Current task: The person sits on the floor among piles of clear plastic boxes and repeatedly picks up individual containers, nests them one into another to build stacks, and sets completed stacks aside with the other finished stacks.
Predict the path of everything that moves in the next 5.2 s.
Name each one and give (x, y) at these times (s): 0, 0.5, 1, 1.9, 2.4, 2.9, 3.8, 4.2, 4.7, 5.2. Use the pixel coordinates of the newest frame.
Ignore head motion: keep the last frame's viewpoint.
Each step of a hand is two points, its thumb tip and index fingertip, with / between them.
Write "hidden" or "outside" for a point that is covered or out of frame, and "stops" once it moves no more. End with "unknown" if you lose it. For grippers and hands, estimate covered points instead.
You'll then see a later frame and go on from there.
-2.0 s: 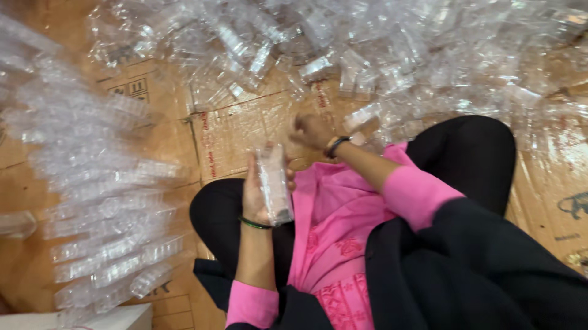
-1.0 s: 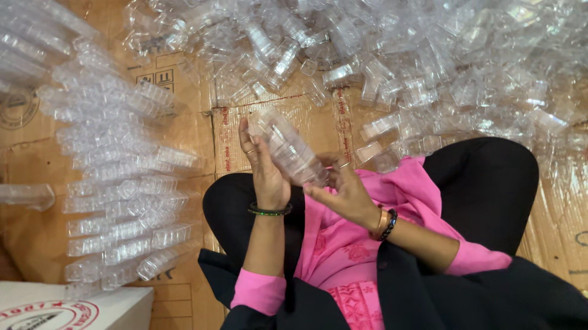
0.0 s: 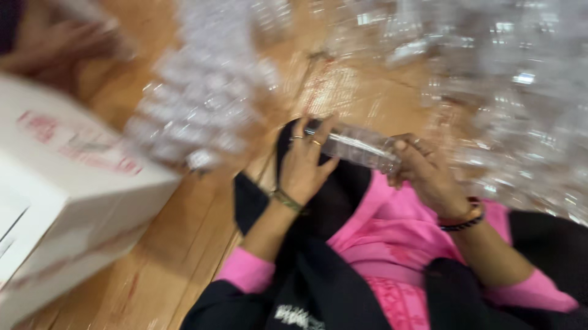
stack of nested clear plastic containers: (354, 147) (253, 159) (236, 139) stops
stack of nested clear plastic containers: hidden hidden hidden (383, 96) (393, 107) (378, 99) (381, 93) (390, 100) (411, 135) (440, 169)
left hand: (330, 162)/(323, 119) (263, 158)/(248, 158) (259, 137)/(232, 146) (396, 96)/(375, 90) (398, 86)/(392, 81) (382, 78)/(376, 77) (367, 72)/(374, 74) (373, 70)/(392, 75) (404, 104)/(410, 108) (422, 171)/(429, 164)
right hand: (400, 148)/(383, 149) (341, 159)/(340, 139) (459, 149)/(466, 135) (428, 68)/(442, 53) (415, 71)/(409, 71) (441, 45)/(434, 31) (423, 43)/(448, 31) (436, 48)/(459, 41) (432, 126)/(442, 115) (478, 174)/(487, 134)

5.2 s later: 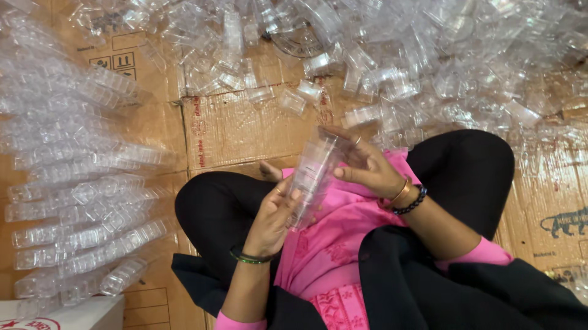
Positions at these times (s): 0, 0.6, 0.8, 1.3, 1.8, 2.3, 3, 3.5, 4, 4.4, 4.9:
stack of nested clear plastic containers: (311, 182) (312, 191) (313, 193) (305, 192) (301, 211) (302, 198) (292, 194) (297, 194) (295, 198) (318, 204) (317, 193)
small clear plastic container: hidden hidden hidden (311, 162) (318, 147) (327, 134) (350, 134) (362, 142) (355, 168) (351, 161) (353, 158)
left hand: (298, 192)/(306, 175) (287, 187)/(321, 184) (288, 189)/(321, 184) (305, 190)/(293, 162) (294, 176)/(300, 163) (309, 183)/(311, 176) (269, 164)/(303, 164) (278, 169)/(307, 167) (266, 177)/(307, 173) (304, 182)/(324, 173) (304, 178)/(323, 166)
right hand: (337, 174)/(327, 130) (333, 169)/(325, 137) (328, 178)/(318, 149) (322, 166)/(322, 144) (333, 143)/(335, 125) (347, 124)/(345, 120) (362, 126)/(355, 121) (359, 154)/(370, 119) (356, 184)/(366, 175) (357, 180)/(359, 164) (359, 181)/(355, 162)

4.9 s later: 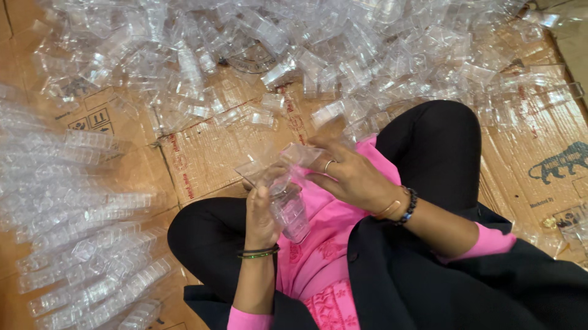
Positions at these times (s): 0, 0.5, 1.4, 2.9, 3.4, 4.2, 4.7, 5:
stack of nested clear plastic containers: (280, 200) (218, 183) (282, 203) (249, 171) (259, 183) (214, 163) (248, 172) (246, 161)
small clear plastic container: (301, 159) (566, 223) hidden hidden hidden hidden hidden hidden
left hand: (262, 189)/(283, 173) (190, 174)/(214, 160) (289, 182)/(290, 173) (203, 164)/(217, 137) (223, 160)/(247, 140) (179, 160)/(172, 142) (232, 158)/(204, 130) (224, 149)/(200, 123)
right hand: (313, 179)/(304, 163) (531, 204)/(550, 207) (347, 129)/(358, 107) (282, 206)/(273, 174) (287, 101)/(288, 87) (280, 195)/(266, 159) (227, 108)/(229, 94) (236, 120)/(232, 101)

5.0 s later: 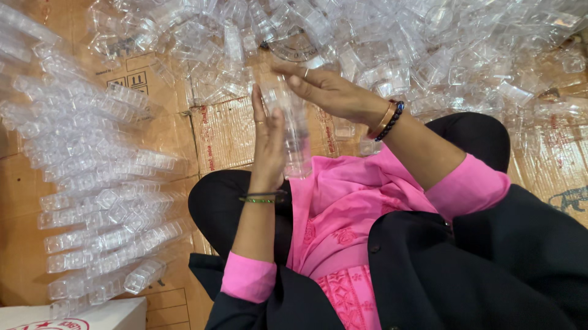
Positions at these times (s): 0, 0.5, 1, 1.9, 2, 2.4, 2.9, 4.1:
stack of nested clear plastic containers: (290, 128) (265, 110) (244, 115) (252, 110) (232, 106) (285, 135) (277, 119) (286, 139)
left hand: (275, 111)/(254, 86) (256, 103)/(212, 77) (233, 106)/(203, 85) (238, 96)/(208, 82) (227, 94)/(196, 82) (294, 119)/(247, 77) (269, 103)/(234, 77) (296, 135)/(249, 84)
right hand: (294, 84)/(287, 70) (295, 156)/(291, 113) (324, 123)/(315, 99) (286, 154)/(286, 102) (300, 154)/(291, 106) (281, 60)/(281, 38) (282, 97)/(272, 57) (288, 71)/(297, 49)

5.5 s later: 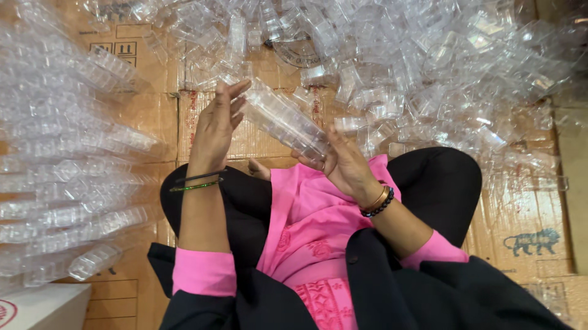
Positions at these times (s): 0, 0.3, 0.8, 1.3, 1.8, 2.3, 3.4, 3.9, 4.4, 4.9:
stack of nested clear plastic containers: (287, 121) (287, 127) (264, 153) (253, 184) (162, 244) (96, 301) (90, 274) stops
clear plastic container stack: hidden hidden hidden hidden hidden hidden (249, 88) (281, 102) (298, 168) (299, 174)
small clear plastic container: hidden hidden hidden hidden hidden hidden hidden (344, 116) (329, 154) (341, 163)
left hand: (218, 89)/(243, 83) (239, 116)/(247, 101) (219, 159)/(216, 139) (224, 214)/(210, 175) (190, 241)/(170, 219) (134, 271)/(112, 284) (207, 161)/(200, 150) (291, 109)/(277, 80) (305, 153)/(307, 144) (325, 176)/(300, 158)
right hand: (332, 129)/(309, 127) (338, 126)/(312, 124) (321, 144)/(304, 140) (292, 191)/(287, 155) (199, 247)/(159, 227) (227, 201)/(213, 172) (269, 106)/(262, 86) (343, 115)/(346, 116) (336, 163)/(341, 146) (355, 175)/(356, 142)

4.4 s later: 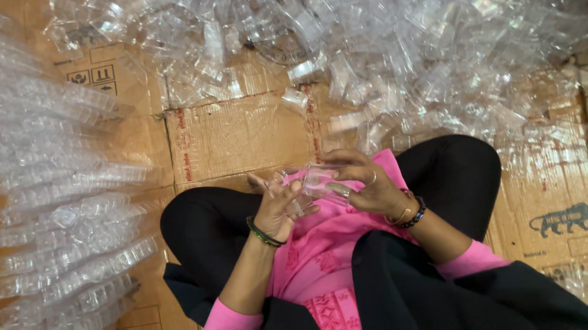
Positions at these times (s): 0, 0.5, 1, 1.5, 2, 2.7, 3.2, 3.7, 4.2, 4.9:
clear plastic container stack: (292, 197) (294, 204) (308, 198) (272, 167) (303, 176) (291, 171) (288, 191) (284, 187) (276, 196) (294, 132)
small clear plastic container: (323, 182) (337, 192) (419, 165) hidden hidden hidden hidden hidden hidden hidden
small clear plastic container: hidden hidden hidden hidden (376, 133) (356, 150) (291, 161) (304, 164) (330, 147) hidden
left hand: (296, 184)/(299, 169) (322, 205)/(293, 188) (321, 195)/(301, 177) (260, 152)/(262, 144) (321, 178)/(304, 149) (297, 176)/(287, 151) (278, 180)/(280, 155) (300, 205)/(279, 164) (257, 178)/(253, 151) (281, 177)/(249, 144)
right hand: (333, 189)/(334, 174) (354, 205)/(351, 165) (419, 182)/(432, 156) (521, 257)/(541, 235) (380, 127)/(378, 120) (362, 147)/(360, 143) (297, 152)/(292, 141) (315, 161)/(315, 159) (325, 165)/(327, 133) (290, 169)/(316, 118)

